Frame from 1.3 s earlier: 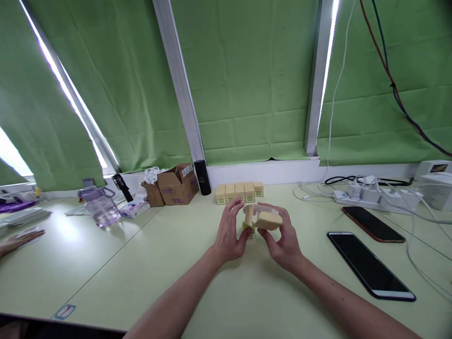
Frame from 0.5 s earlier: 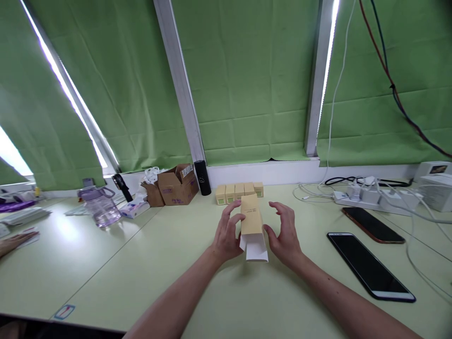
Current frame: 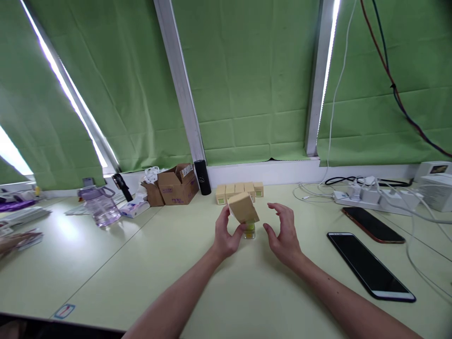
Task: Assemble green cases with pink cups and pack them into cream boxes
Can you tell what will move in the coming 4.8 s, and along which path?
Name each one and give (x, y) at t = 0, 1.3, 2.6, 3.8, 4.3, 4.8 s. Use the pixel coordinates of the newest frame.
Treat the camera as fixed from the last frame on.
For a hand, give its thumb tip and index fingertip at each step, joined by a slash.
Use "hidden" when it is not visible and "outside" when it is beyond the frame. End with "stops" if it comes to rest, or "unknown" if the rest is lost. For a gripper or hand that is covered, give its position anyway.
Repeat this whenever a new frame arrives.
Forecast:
cream cardboard box: (243, 208) (254, 214) (254, 214) (253, 213) stops
left hand: (245, 224)/(239, 207) (249, 225)/(243, 206) (250, 223)/(250, 211) unknown
right hand: (268, 224)/(269, 206) (266, 222)/(260, 210) stops

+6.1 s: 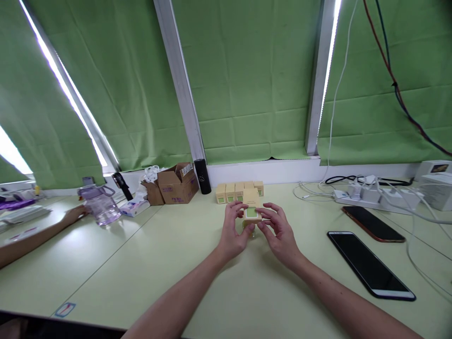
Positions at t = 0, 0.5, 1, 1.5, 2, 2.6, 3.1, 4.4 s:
cream cardboard box: (251, 207) (248, 203) (236, 201) (239, 209) (248, 224) (251, 225) (252, 226) (258, 237)
small green case: (249, 230) (249, 230) (249, 230) (255, 227) (265, 223) (265, 223) (266, 222) (259, 218)
left hand: (252, 223)/(248, 209) (245, 217)/(241, 203) (236, 209)/(226, 197) (239, 220)/(233, 205) (244, 225)/(238, 210) (243, 213)/(244, 213) (238, 224)/(243, 209) (244, 230)/(251, 215)
right hand: (261, 222)/(257, 211) (258, 234)/(251, 213) (257, 233)/(247, 218) (263, 232)/(257, 223) (273, 228)/(266, 220) (270, 226)/(267, 220) (270, 224)/(265, 215) (266, 224)/(258, 211)

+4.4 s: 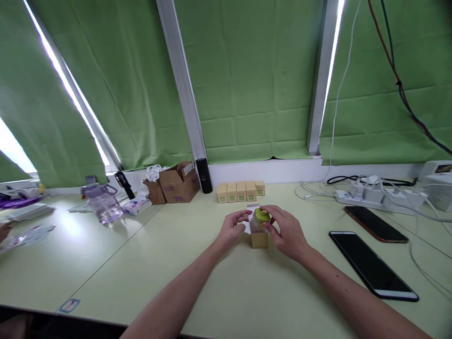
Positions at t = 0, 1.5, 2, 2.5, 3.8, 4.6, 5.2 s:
small green case: (261, 218) (258, 229) (259, 231) (259, 231) (259, 231) hidden hidden
left hand: (245, 229)/(252, 214) (245, 229)/(252, 214) (245, 228)/(252, 214) (244, 225)/(252, 214) (257, 226)/(250, 216) stops
right hand: (267, 223)/(260, 210) (262, 224)/(257, 228) (265, 220)/(259, 224) (273, 217)/(268, 211) (267, 219)/(267, 212) (260, 224)/(262, 215) (261, 223)/(262, 216)

